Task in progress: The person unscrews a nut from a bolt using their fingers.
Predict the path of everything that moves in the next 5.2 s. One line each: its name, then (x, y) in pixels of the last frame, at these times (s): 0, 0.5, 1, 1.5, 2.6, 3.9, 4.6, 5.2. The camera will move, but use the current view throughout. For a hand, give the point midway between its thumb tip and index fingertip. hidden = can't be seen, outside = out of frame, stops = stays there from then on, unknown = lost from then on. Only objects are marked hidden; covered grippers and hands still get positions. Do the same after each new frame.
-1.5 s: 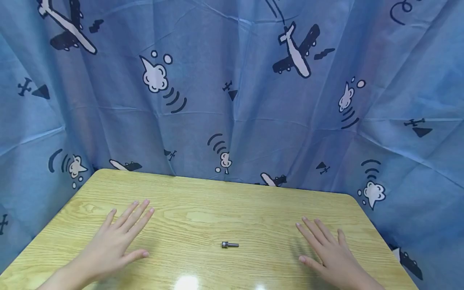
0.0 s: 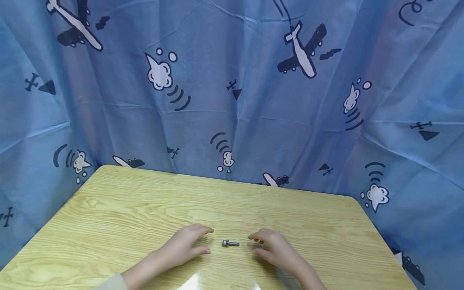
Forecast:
left hand: (220, 239) (230, 238) (234, 244) (234, 244) (243, 240) (241, 242) stops
right hand: (257, 244) (245, 241) (240, 244) (239, 243) (239, 239) stops

